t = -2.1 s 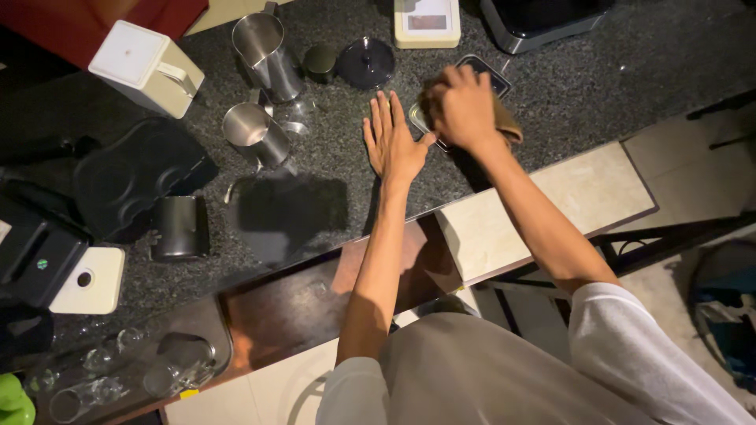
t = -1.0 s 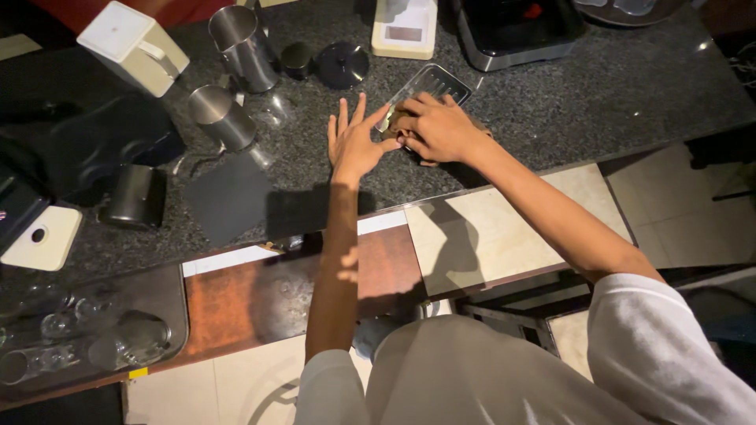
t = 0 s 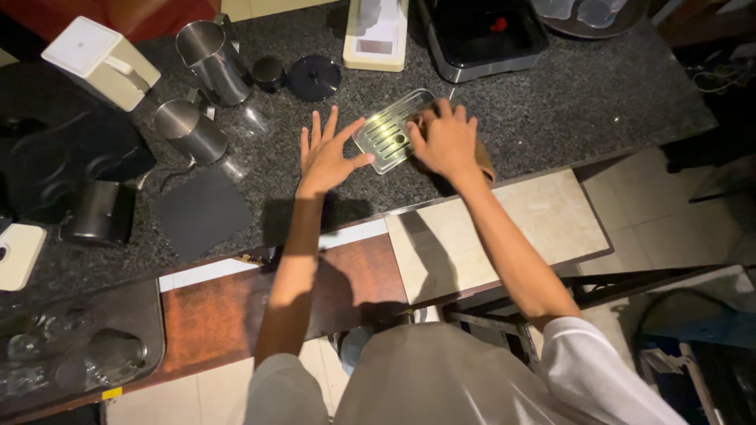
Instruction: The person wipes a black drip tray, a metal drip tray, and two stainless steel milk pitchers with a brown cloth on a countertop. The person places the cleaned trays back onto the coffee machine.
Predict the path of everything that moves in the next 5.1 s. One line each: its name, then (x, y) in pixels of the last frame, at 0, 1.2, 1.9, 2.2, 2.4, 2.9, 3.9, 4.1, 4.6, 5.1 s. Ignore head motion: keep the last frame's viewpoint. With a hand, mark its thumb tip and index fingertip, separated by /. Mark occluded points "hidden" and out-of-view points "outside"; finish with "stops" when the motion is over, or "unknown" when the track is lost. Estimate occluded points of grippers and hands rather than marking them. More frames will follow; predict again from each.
brown cloth: (475, 156) (408, 154) (412, 145) (395, 161) (389, 160) (407, 159) (451, 158) (426, 165) (473, 146) (427, 156)
left hand: (375, 162)/(363, 121) (374, 179)/(357, 112) (364, 172)/(365, 114) (360, 174)/(369, 115) (359, 167)/(371, 114) (357, 148)/(360, 97) (359, 152)/(367, 117) stops
right hand: (413, 129)/(423, 120) (389, 163)/(389, 137) (413, 161)/(403, 147) (387, 177)/(377, 165) (376, 184)/(370, 155) (375, 180)/(365, 161) (404, 156)/(410, 135) (374, 171)/(376, 151) (437, 125)/(443, 108) (370, 153)/(369, 137)

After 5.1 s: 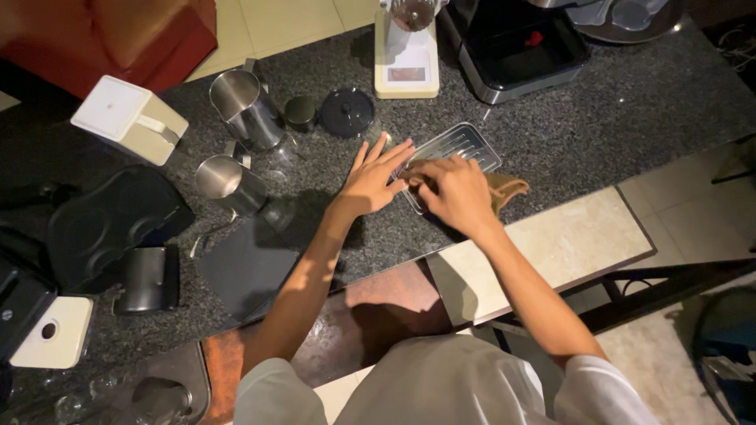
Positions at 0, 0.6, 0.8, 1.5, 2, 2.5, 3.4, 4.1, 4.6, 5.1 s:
brown cloth: (487, 189) (524, 158) (503, 158) (517, 147) (472, 171) (474, 169) (465, 173) (502, 188) (510, 186) (517, 153)
left hand: (404, 186)/(412, 148) (405, 186)/(413, 149) (405, 187)/(413, 150) (405, 186)/(409, 149) (404, 190)/(399, 151) (401, 189)/(390, 138) (402, 190)/(408, 158) stops
right hand: (425, 191)/(421, 173) (465, 145)/(466, 124) (440, 156)/(439, 135) (460, 139)/(461, 122) (406, 179)/(401, 167) (410, 180)/(405, 168) (415, 196)/(397, 177) (461, 194)/(455, 176) (451, 175)/(446, 153) (468, 141)/(465, 121)

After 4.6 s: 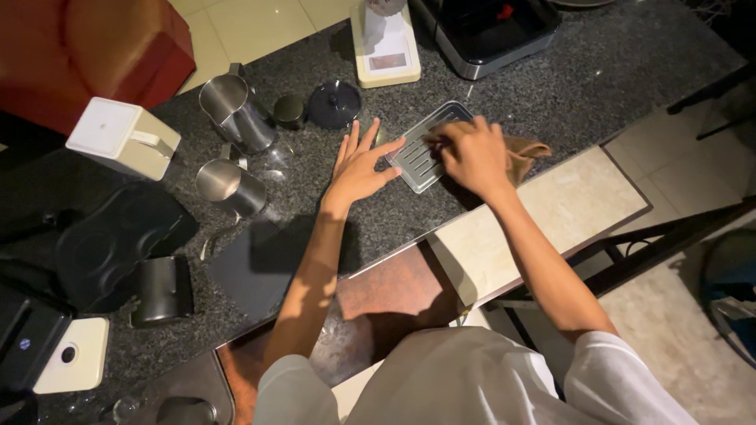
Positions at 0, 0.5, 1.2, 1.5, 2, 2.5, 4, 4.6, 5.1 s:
brown cloth: (506, 153) (508, 122) (522, 168) (525, 199) (583, 115) (554, 98) (546, 118) stops
slotted metal drip tray: (433, 146) (432, 148) (438, 155) (439, 161) (444, 155) (460, 156) (531, 75) (521, 42) (515, 30)
left hand: (399, 174)/(403, 142) (399, 173)/(401, 141) (399, 173)/(404, 144) (396, 172)/(403, 146) (415, 201)/(406, 141) (430, 201)/(423, 132) (477, 111)/(467, 96) (495, 76)/(485, 72) (500, 56)/(480, 51)
right hand: (447, 152)/(439, 131) (458, 117)/(453, 98) (491, 174)/(489, 150) (510, 183)/(497, 163) (622, 85)/(630, 65) (554, 101)/(566, 69) (574, 57)/(577, 52) (559, 17)/outside (537, 21)/(541, 3)

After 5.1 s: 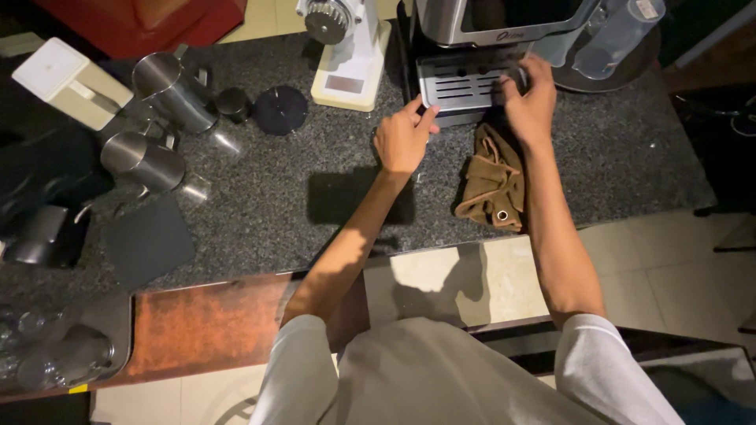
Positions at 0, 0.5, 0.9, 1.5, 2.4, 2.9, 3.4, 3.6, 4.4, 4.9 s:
brown cloth: (493, 179) (493, 179) (493, 179) (493, 179) (493, 179) (493, 179) (493, 179) (504, 178) (510, 94) (484, 106)
left hand: (438, 108)/(427, 96) (439, 106)/(422, 91) (439, 107)/(424, 97) (443, 109)/(420, 102) (439, 109)/(420, 90) (437, 110)/(421, 87) (433, 107)/(423, 82) (432, 105)/(421, 79) (439, 123)/(408, 82) (432, 123)/(413, 83)
right hand: (506, 82)/(516, 64) (494, 95)/(505, 72) (493, 93)/(502, 74) (494, 94)/(503, 74) (492, 92)/(503, 73) (492, 95)/(501, 75) (500, 155)/(521, 126) (458, 195)/(497, 147) (492, 86)/(517, 56) (437, 87)/(451, 75)

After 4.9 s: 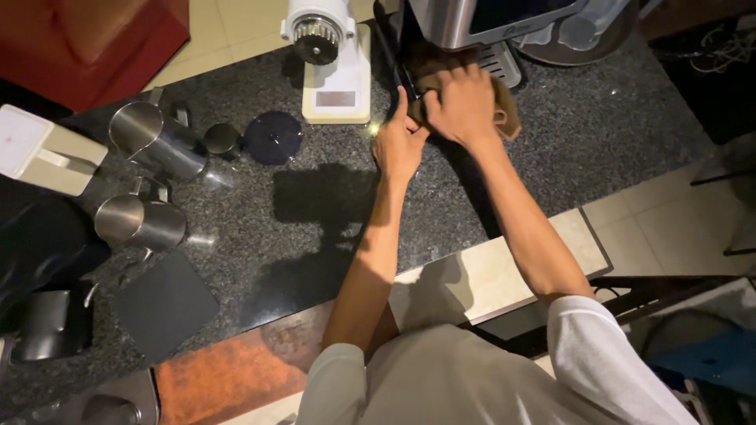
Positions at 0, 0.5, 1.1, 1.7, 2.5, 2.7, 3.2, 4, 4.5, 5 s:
brown cloth: (470, 100) (490, 87) (496, 102) (463, 115) (443, 116) (453, 107) (506, 88) (455, 110) (494, 90) (429, 112)
left hand: (429, 128)/(402, 91) (437, 125)/(400, 89) (421, 125)/(401, 90) (420, 128)/(404, 99) (400, 119)/(400, 100) (400, 119)/(402, 99) (394, 114)/(398, 95) (393, 113)/(399, 98) (394, 112)/(401, 96) (373, 98)/(372, 85)
right hand: (430, 92)/(441, 78) (456, 82)/(456, 71) (456, 88)/(474, 65) (455, 127)/(454, 82) (423, 123)/(417, 83) (442, 105)/(436, 77) (491, 63)/(508, 49) (440, 105)/(435, 75) (488, 63)/(500, 59) (408, 119)/(405, 86)

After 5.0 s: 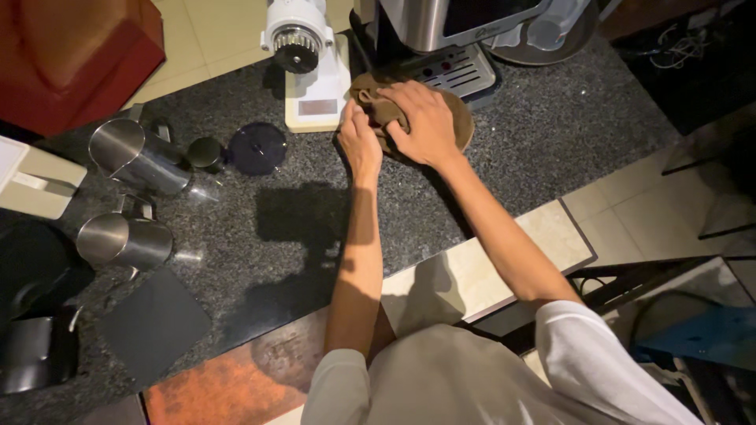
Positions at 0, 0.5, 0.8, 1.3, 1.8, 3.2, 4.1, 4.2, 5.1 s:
brown cloth: (411, 116) (468, 99) (485, 93) (413, 114) (460, 96) (491, 93) (495, 112) (498, 112) (448, 184)
left hand: (355, 104)/(354, 92) (357, 107)/(363, 91) (357, 108)/(367, 92) (352, 102)/(359, 93) (354, 106)/(368, 92) (357, 102)/(370, 91) (362, 113)/(373, 102) (365, 113)/(374, 102) (386, 163)/(384, 142)
right hand: (392, 123)/(386, 91) (466, 93)/(455, 71) (461, 72)/(479, 57) (389, 119)/(388, 88) (454, 85)/(447, 68) (462, 68)/(479, 56) (485, 129)/(484, 81) (487, 127)/(492, 79) (449, 195)/(430, 169)

